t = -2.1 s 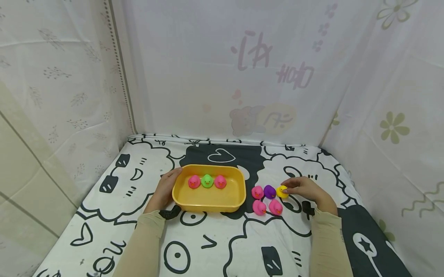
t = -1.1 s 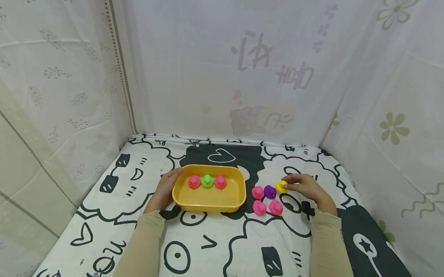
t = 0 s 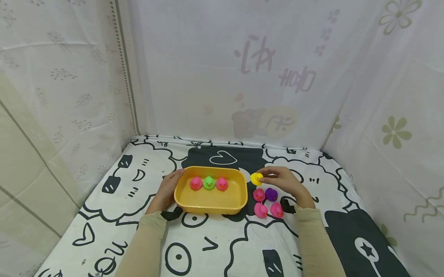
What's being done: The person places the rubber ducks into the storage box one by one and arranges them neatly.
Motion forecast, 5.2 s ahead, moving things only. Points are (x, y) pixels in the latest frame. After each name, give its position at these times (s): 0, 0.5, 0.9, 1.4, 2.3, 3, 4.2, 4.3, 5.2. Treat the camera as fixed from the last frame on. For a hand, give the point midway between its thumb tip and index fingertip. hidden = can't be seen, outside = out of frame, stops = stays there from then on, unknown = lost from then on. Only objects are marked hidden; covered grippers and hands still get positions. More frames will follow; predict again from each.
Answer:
yellow rubber duck: (257, 179) (241, 178) (234, 185) stops
right hand: (253, 178) (237, 178) (228, 184) (227, 184) (228, 186) (227, 186) (226, 186) (226, 186) (232, 183)

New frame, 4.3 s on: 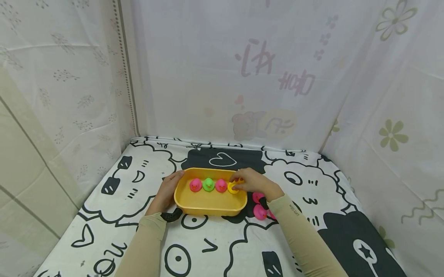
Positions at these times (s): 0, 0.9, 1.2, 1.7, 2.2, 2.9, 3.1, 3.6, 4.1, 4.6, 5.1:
right hand: (226, 187) (232, 184) (240, 184) (248, 189) (250, 193) (253, 196) stops

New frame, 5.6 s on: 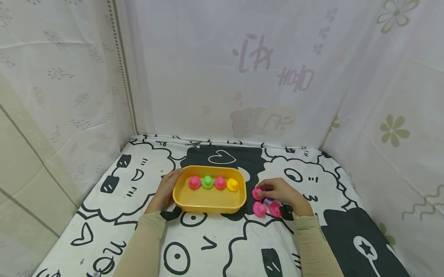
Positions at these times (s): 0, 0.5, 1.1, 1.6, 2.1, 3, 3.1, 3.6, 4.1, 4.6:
pink rubber duck: (258, 194) (257, 192) (250, 175) (216, 181) (198, 191) (194, 196) stops
right hand: (252, 193) (253, 191) (245, 175) (209, 180) (191, 189) (186, 195) (186, 196) (188, 195) (189, 194) (194, 194)

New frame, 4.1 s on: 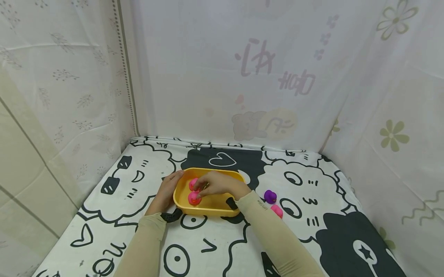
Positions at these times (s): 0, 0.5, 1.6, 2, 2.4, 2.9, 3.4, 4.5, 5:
right hand: (190, 196) (195, 195) (221, 194) (237, 190) (256, 188) (265, 195) (266, 196) (266, 195) (265, 192)

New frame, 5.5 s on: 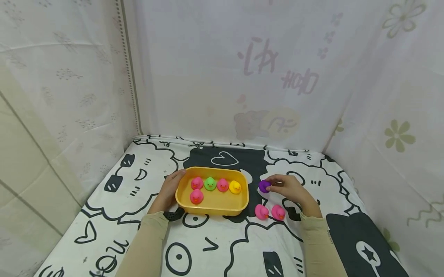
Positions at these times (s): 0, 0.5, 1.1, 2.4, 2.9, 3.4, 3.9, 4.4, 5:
purple rubber duck: (265, 186) (256, 176) (246, 173) (214, 186) (211, 193) (210, 198) stops
right hand: (261, 186) (252, 176) (242, 173) (208, 186) (205, 193) (203, 199) (203, 199) (203, 194) (210, 191)

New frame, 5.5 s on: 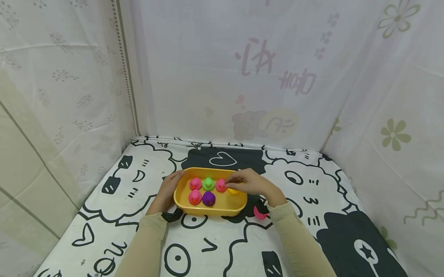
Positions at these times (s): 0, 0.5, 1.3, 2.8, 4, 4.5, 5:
pink rubber duck: (259, 213) (259, 213) (259, 213) (261, 211) (257, 196) stops
right hand: (221, 187) (236, 183) (251, 193) (255, 209) (252, 196) stops

